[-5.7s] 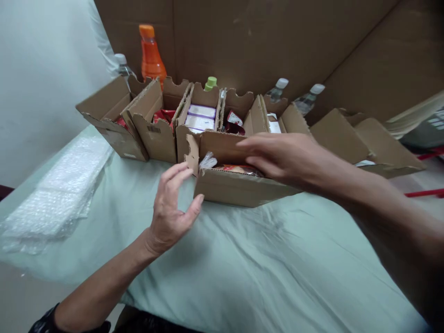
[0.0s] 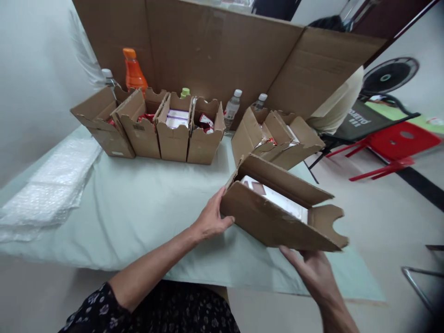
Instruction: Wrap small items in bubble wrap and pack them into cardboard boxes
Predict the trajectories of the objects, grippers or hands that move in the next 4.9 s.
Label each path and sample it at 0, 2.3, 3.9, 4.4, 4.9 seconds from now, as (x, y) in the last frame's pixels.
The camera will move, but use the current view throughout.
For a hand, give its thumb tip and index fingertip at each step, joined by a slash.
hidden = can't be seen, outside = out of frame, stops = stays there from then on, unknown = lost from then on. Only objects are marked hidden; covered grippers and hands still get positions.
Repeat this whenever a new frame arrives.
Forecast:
cardboard box with white carton: (281, 209) (204, 165) (196, 160) stops
white carton with brown squares: (276, 200) (195, 167) (200, 151) stops
left hand: (232, 217)/(226, 186) (172, 186)/(170, 154) (52, 190)/(63, 174) (50, 179)/(60, 167) (61, 163)/(69, 158)
right hand: (283, 246)/(286, 233) (200, 172)/(181, 153) unknown

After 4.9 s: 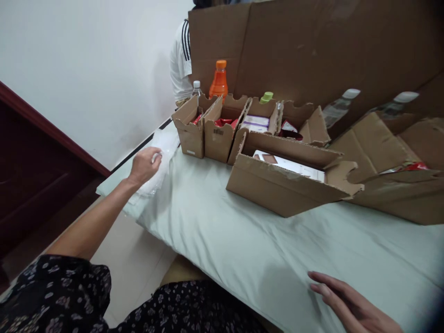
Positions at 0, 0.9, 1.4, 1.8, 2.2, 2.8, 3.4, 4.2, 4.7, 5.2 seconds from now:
bubble wrap sheet: (158, 159) (231, 285) (251, 250) (252, 251) (252, 253) (260, 264) (253, 259) (254, 245) (241, 246) (239, 248)
left hand: (159, 158)/(163, 154) (205, 252)/(220, 249) (219, 211)/(221, 202) (241, 259)/(251, 243) (222, 289)/(240, 263) (223, 247)/(221, 251) (221, 237)/(222, 219) (224, 237)/(219, 222) (225, 257)/(214, 231) (217, 270)/(227, 247)

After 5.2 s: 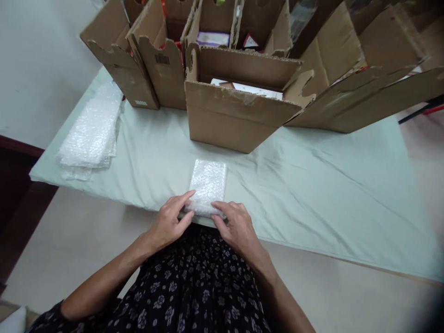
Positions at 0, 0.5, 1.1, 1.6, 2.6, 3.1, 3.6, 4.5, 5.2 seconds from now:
cardboard box with white carton: (241, 102) (241, 102) (241, 102) (241, 102) (241, 102) (241, 102) (241, 102) (241, 102) (248, 110)
white carton with brown squares: (246, 90) (246, 90) (246, 90) (246, 90) (246, 90) (246, 90) (246, 90) (246, 90) (255, 101)
bubble wrap sheet: (207, 188) (206, 186) (205, 191) (202, 183) (219, 191) (217, 52) (200, 83) (194, 77) (204, 102)
left hand: (190, 210)/(196, 190) (191, 200)/(192, 183) (196, 199)/(200, 189) (184, 197)/(183, 185) (203, 200)/(209, 179) (201, 198)/(207, 186) (199, 197)/(205, 186) (200, 196)/(205, 187) (215, 138)/(204, 117)
right hand: (215, 212)/(209, 204) (214, 216)/(209, 206) (221, 206)/(218, 194) (208, 193)/(205, 184) (227, 199)/(224, 191) (232, 61)/(228, 55) (213, 90)/(193, 94) (223, 52)/(214, 53) (267, 135)/(272, 122)

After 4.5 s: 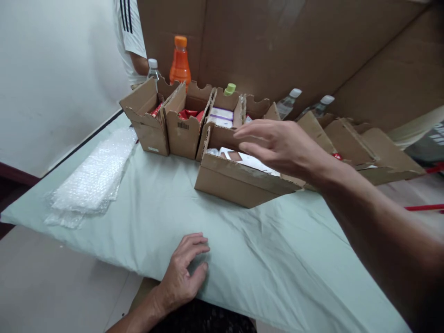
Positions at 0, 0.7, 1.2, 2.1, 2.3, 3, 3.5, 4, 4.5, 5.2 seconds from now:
cardboard box with white carton: (246, 171) (259, 182) (299, 226) (261, 237) (256, 234) (299, 226) (309, 199) (325, 184) (309, 153) (309, 142)
white carton with brown squares: (250, 162) (264, 177) (300, 221) (260, 231) (253, 229) (289, 214) (296, 188) (307, 173) (297, 137) (293, 135)
bubble wrap sheet: (213, 153) (215, 166) (226, 198) (205, 199) (201, 200) (246, 234) (272, 208) hidden hidden hidden
cardboard box with dark red pouch: (260, 109) (260, 109) (260, 109) (260, 109) (260, 109) (260, 109) (260, 109) (260, 109) (260, 109) (261, 135)
left hand: (203, 263)/(210, 252) (224, 199)/(212, 176) (221, 236)/(208, 205) (191, 238)/(181, 203) (196, 238)/(185, 208) (244, 260)/(220, 213) (258, 241)/(239, 204) (280, 233)/(256, 201) (279, 184)/(258, 166) (206, 234)/(208, 216)
right hand: (240, 143)/(232, 141) (272, 206)/(274, 191) (287, 243)/(287, 222) (261, 274)/(287, 225) (256, 274)/(284, 224) (310, 224)/(301, 207) (313, 193)/(300, 179) (317, 202)/(299, 190) (297, 204)/(295, 196) (274, 166)/(278, 146)

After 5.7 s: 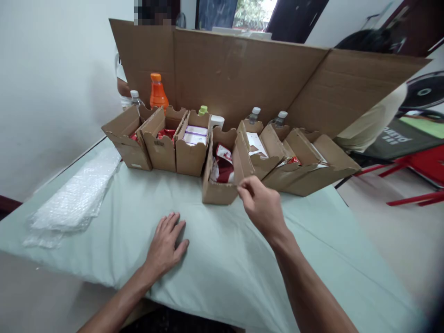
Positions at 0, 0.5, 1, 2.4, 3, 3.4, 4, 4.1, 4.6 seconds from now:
cardboard box with dark red pouch: (225, 168) (283, 256) (230, 196) (227, 183) stops
bubble wrap sheet: hidden hidden hidden (75, 189) (187, 264) (208, 235) (219, 251) (215, 253) (198, 279)
left hand: (183, 238)/(185, 222) (207, 263)/(199, 223) (199, 228)/(187, 199) (61, 204)/(60, 204) (209, 328)/(212, 318) (190, 299)/(199, 291) (167, 224)/(173, 225) (162, 239)/(168, 242) (162, 261)/(166, 240)
right hand: (240, 188)/(239, 190) (309, 322)/(308, 282) (247, 226)/(251, 219) (245, 214)/(248, 208) (212, 271)/(210, 250) (247, 248)/(236, 240) (268, 264)/(262, 263) (267, 282)/(260, 282) (230, 296)/(222, 276)

